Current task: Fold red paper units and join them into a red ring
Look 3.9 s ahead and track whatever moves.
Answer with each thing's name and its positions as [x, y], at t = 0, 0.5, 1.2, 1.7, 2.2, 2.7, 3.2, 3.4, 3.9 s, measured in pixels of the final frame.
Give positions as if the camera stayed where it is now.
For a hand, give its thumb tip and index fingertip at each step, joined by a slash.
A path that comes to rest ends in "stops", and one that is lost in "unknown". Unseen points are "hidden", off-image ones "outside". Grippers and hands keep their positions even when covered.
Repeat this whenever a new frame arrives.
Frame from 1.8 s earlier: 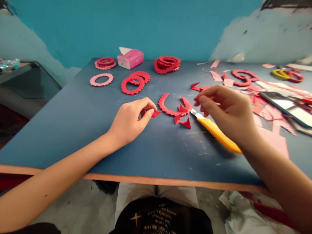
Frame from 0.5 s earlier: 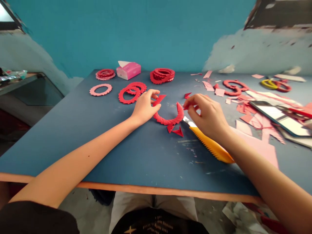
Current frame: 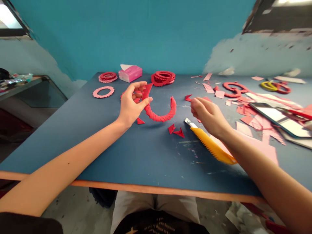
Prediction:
red paper ring in progress: [159, 116] [176, 105] [182, 110] [181, 112] [165, 121] [159, 129] [158, 132] stops
folded red paper unit: hidden hidden hidden hidden [204, 109] [193, 118] stops
left hand: [151, 99]/[146, 85] [160, 83]/[148, 67] [163, 102]/[156, 89] [164, 103]/[166, 102] [154, 110]/[153, 108] [154, 122]/[148, 122] [154, 129]/[152, 122] [154, 136]/[154, 124] [153, 118]/[154, 118]
right hand: [191, 100]/[197, 112] [176, 107]/[185, 110] [174, 113]/[192, 110] [174, 115]/[192, 113] [176, 115]/[201, 113] [169, 125]/[192, 120] stops

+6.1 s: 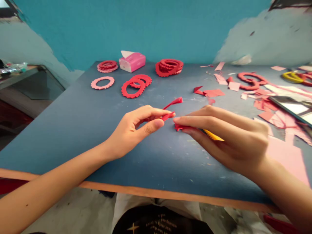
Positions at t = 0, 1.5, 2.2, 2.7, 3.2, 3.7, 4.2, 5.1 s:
red paper ring in progress: [164, 114] [155, 123] [156, 122] [156, 122] [157, 122] [156, 124] stops
left hand: [167, 120]/[174, 116] [167, 131]/[172, 125] [168, 130]/[173, 126] [168, 129]/[172, 125] [168, 128]/[173, 125] [168, 132]/[173, 128] [168, 133]/[175, 129] [169, 134]/[176, 130]
right hand: [187, 128]/[173, 127] [181, 132]/[173, 128] [182, 132]/[175, 129] [182, 133]/[170, 130] [182, 133]/[170, 129] [181, 133]/[172, 132] [187, 130]/[181, 134] [186, 131]/[179, 131]

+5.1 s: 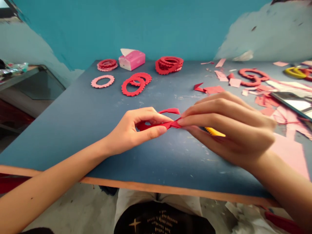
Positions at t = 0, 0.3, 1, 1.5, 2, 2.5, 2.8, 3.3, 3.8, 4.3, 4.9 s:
red paper ring in progress: [157, 122] [157, 122] [162, 119] [156, 111] [156, 120] [156, 120] [156, 122] [154, 124] [154, 124] [153, 124] [152, 124]
folded red paper unit: hidden hidden [179, 123] [179, 123] [181, 123] [190, 110] [190, 113] [192, 107] [191, 112] [186, 117] hidden
left hand: [168, 130]/[176, 126] [168, 129]/[178, 126] [167, 123]/[174, 121] [155, 105]/[164, 105] [150, 98]/[161, 103] [146, 92]/[161, 101] [150, 96]/[160, 102] [147, 93]/[158, 105] [142, 90]/[157, 104] [140, 91]/[154, 103] [144, 93]/[151, 111]
right hand: [186, 126]/[178, 126] [184, 124]/[176, 129] [185, 119]/[179, 120] [181, 119]/[177, 117] [181, 121]/[179, 123] [190, 112]/[191, 105] [193, 108]/[188, 109] [194, 105]/[196, 105] [195, 107]/[189, 109] [187, 113]/[181, 116] [167, 92]/[161, 106]

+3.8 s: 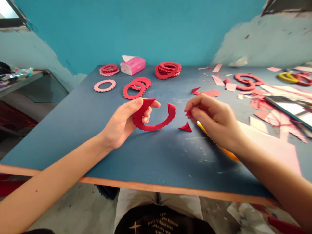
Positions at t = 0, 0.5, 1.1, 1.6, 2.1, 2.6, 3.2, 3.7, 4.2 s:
folded red paper unit: [188, 115] [184, 120] hidden hidden hidden hidden hidden hidden hidden
left hand: [143, 95]/[157, 107] [141, 96]/[154, 107] [145, 98]/[151, 114] [145, 98]/[148, 117] [146, 101]/[148, 117] [148, 99]/[152, 117] [148, 99]/[152, 125] [153, 100]/[153, 108] [146, 131]/[147, 125]
right hand: [192, 110]/[187, 112] [185, 116]/[180, 119] [166, 96]/[161, 109] [162, 100]/[164, 115] [162, 102]/[165, 117] [163, 100]/[162, 110] [165, 104]/[165, 114] [167, 100]/[164, 109] [160, 113]/[162, 109]

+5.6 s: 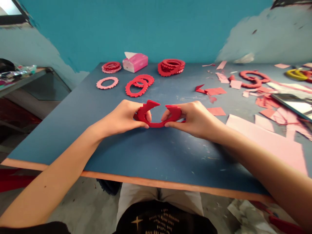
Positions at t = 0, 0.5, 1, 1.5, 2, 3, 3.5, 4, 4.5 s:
left hand: [149, 126]/[148, 124] [152, 118]/[148, 114] [149, 115]/[146, 116] [158, 103]/[163, 101] [157, 101]/[164, 107] [161, 103]/[164, 110] [162, 105]/[165, 112] [153, 96]/[167, 104] [159, 102]/[166, 108]
right hand: [167, 124]/[164, 121] [166, 123]/[164, 118] [168, 118]/[166, 119] [169, 107]/[167, 103] [171, 108]/[169, 105] [175, 107]/[167, 109] [177, 108]/[168, 112] [178, 108]/[168, 112] [178, 110]/[168, 114]

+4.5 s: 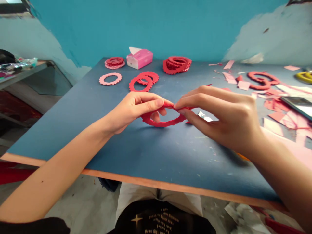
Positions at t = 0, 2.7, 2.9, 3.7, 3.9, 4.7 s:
red paper ring in progress: [164, 122] [168, 121] [171, 122] stops
left hand: [168, 100]/[174, 107] [173, 112]/[173, 116] [173, 113]/[174, 114] stops
right hand: [187, 109]/[177, 114] [187, 114]/[179, 116] [191, 119]/[175, 118] [190, 122]/[173, 118] stops

